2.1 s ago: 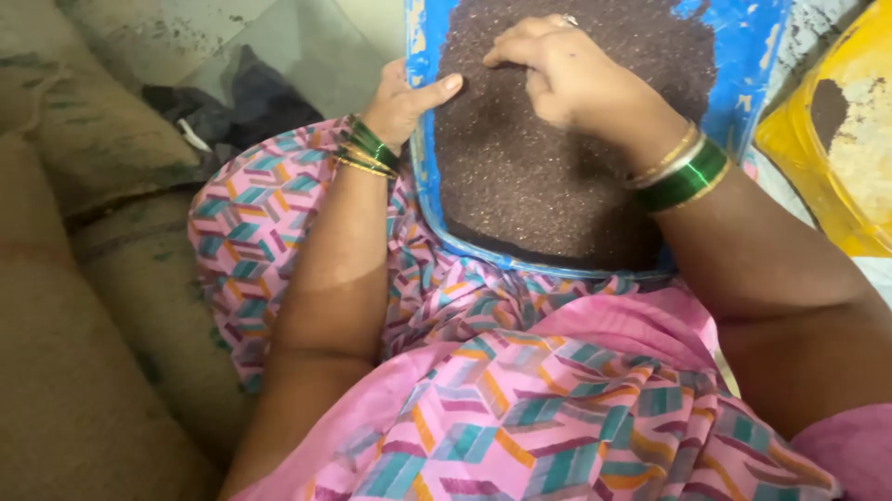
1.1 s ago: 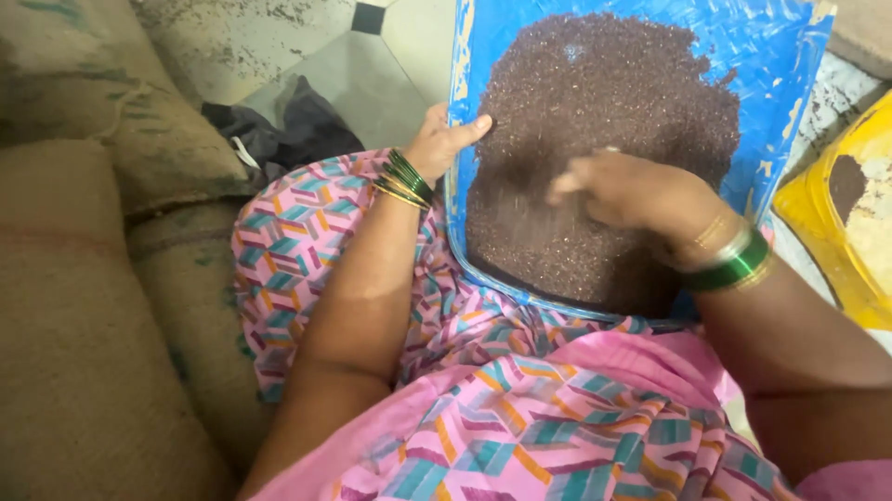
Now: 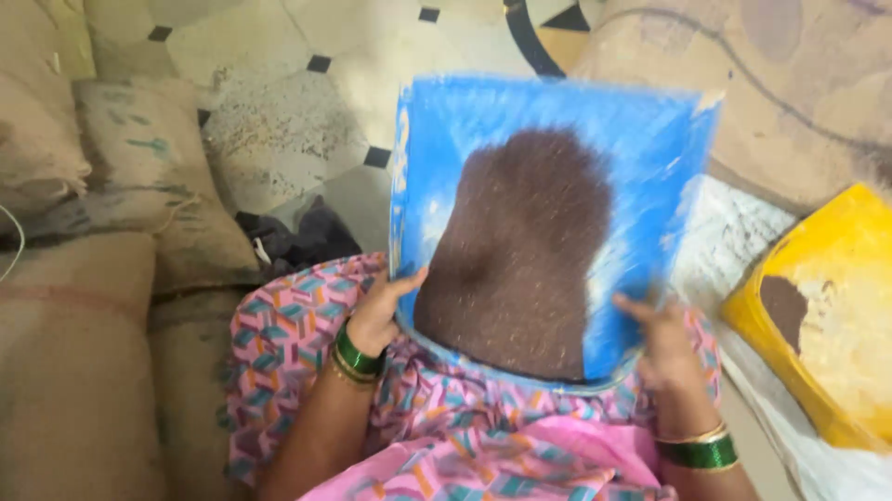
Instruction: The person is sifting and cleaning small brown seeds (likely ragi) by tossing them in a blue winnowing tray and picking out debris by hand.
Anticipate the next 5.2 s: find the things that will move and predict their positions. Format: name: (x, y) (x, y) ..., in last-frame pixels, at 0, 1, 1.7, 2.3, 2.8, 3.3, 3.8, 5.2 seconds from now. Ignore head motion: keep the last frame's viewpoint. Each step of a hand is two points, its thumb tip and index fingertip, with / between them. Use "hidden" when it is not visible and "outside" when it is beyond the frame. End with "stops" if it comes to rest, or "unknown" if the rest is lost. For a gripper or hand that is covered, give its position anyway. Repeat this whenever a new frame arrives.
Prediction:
blue winnowing tray: (541, 230) (522, 111) (538, 68) (531, 111) (502, 174) (503, 166) (517, 137) (504, 169)
left hand: (424, 271)/(431, 255) (404, 165)/(392, 152) (399, 139)/(382, 122) (404, 171)/(403, 167) (407, 192)/(407, 193) (414, 186)/(406, 190) (395, 201)/(396, 195) (412, 198)/(408, 207)
right hand: (625, 298)/(634, 284) (612, 179)/(611, 170) (636, 154)/(634, 144) (616, 185)/(616, 173) (576, 204)/(578, 198) (575, 193)/(572, 186) (581, 220)/(581, 230) (576, 210)/(573, 212)

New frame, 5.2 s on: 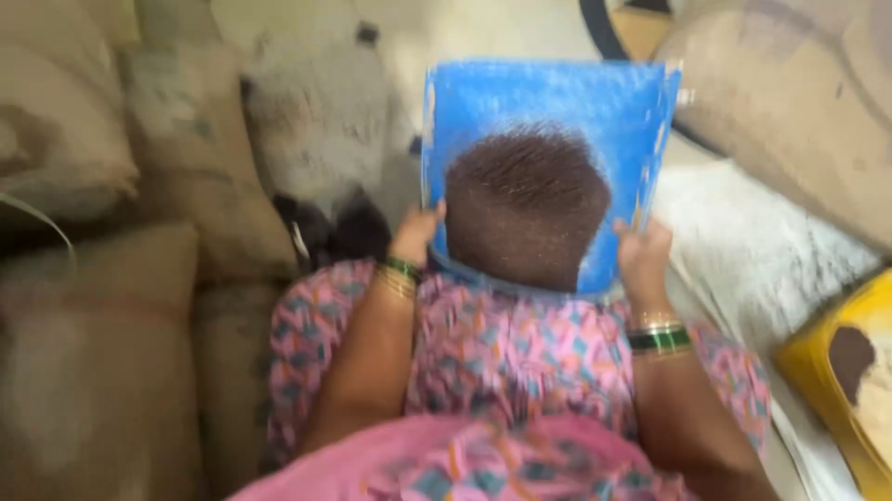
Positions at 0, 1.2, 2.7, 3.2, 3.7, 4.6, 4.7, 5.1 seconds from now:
blue winnowing tray: (541, 178) (543, 183) (603, 105) (542, 220) (586, 275) (602, 291) stops
left hand: (443, 204)/(438, 213) (446, 205)/(445, 212) (438, 176)/(442, 179) (449, 242)/(452, 243) (470, 274)/(479, 259) (482, 308)/(496, 274) stops
right hand: (618, 225)/(615, 227) (642, 223)/(631, 254) (708, 192)/(706, 191) (624, 261)/(619, 266) (707, 338)/(710, 345) (584, 283)/(572, 270) (565, 282)/(560, 271) (579, 264)/(580, 260)

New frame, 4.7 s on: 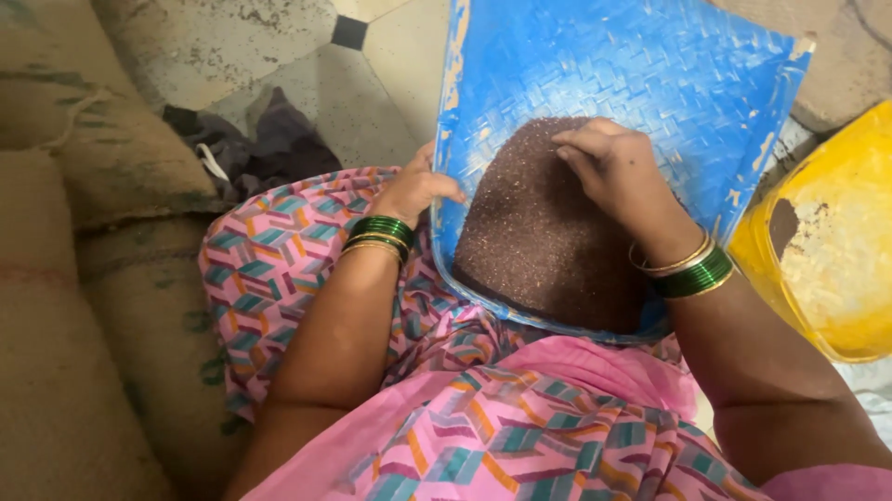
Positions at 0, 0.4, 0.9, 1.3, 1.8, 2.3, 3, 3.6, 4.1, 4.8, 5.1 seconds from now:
right hand: (562, 154)/(558, 141) (577, 132)/(579, 126) (613, 118)/(608, 123) (556, 142)/(554, 134) (617, 127)/(596, 129) (609, 131)/(589, 132) (584, 161)/(594, 163) (570, 159)/(569, 154) (633, 121)/(606, 130) (597, 151)/(590, 148) (626, 135)/(621, 111)

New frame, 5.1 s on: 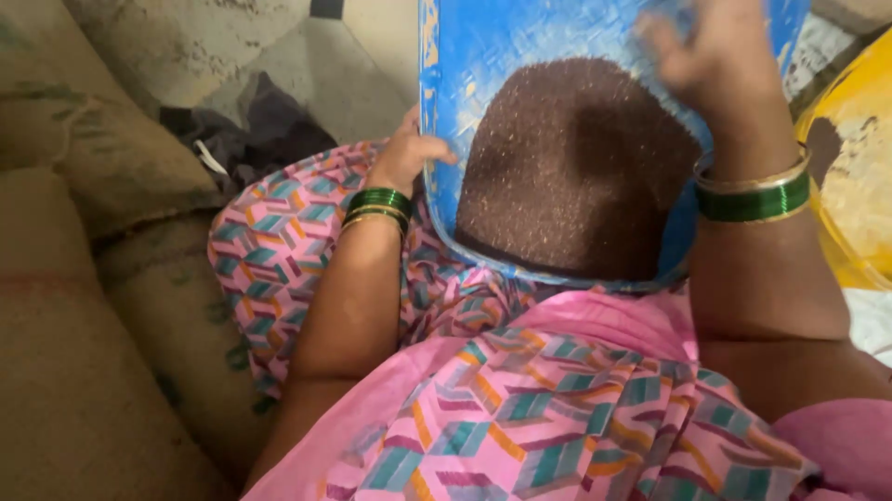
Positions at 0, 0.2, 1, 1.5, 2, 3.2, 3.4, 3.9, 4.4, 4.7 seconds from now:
blue winnowing tray: (592, 111) (593, 116) (595, 101) (595, 100) (591, 103) (593, 99) (588, 97) (589, 91) (590, 83) (593, 81)
right hand: (618, 74)/(610, 47) (553, 247)/(528, 245) (648, 223)/(631, 232) (606, 240)/(585, 239) (572, 204)/(532, 173) (505, 245)/(477, 239) (509, 217)/(472, 177) (566, 258)/(535, 246) (658, 204)/(636, 203) (634, 224)/(598, 208)

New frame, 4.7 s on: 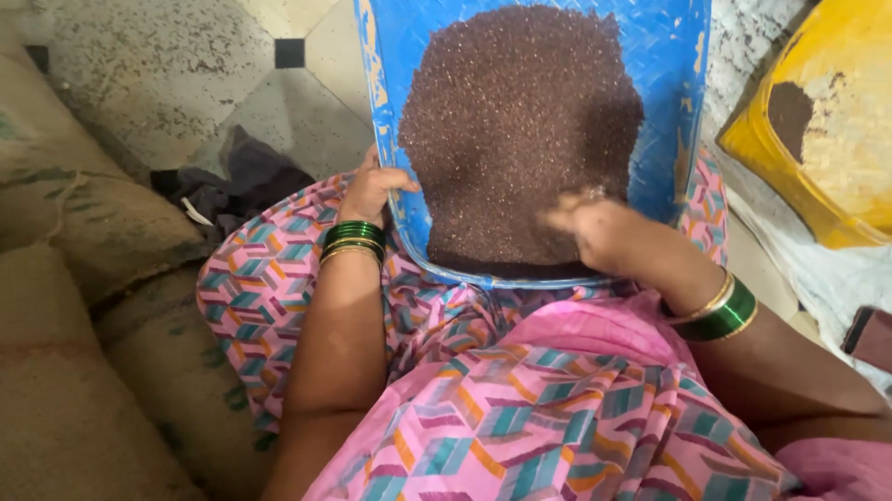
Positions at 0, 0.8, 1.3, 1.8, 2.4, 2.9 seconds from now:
right hand: (591, 233)/(555, 223) (594, 203)/(559, 196) (550, 195)/(507, 153) (557, 206)/(519, 183) (537, 191)/(495, 148) (652, 176)/(653, 153)

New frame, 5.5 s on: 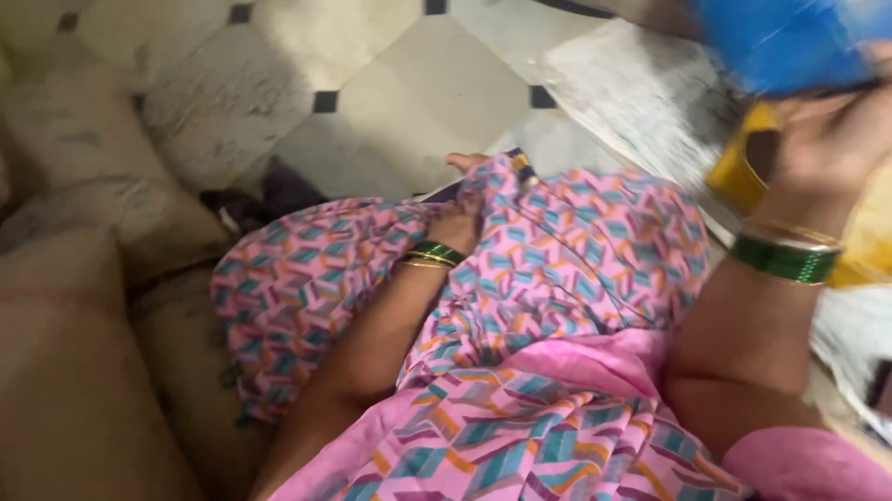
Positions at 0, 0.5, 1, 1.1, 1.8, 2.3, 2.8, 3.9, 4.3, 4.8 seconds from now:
blue winnowing tray: hidden (452, 99) (466, 95) (460, 90) (441, 88) (448, 92) (466, 80) (518, 47) (556, 31) (522, 26)
dark grey cloth: (251, 209) (251, 209) (251, 209) (251, 209) (251, 209) (184, 193) (202, 160) (208, 22) (433, 121) (86, 45)
left hand: (475, 222)/(476, 194) (496, 219)/(499, 185) (502, 188)/(495, 167) (501, 190)/(491, 171) (495, 208)/(488, 192) (291, 172)/(274, 156) (217, 135)/(172, 125) (297, 93)/(250, 48) (458, 172)/(463, 138) (170, 92)/(100, 49)

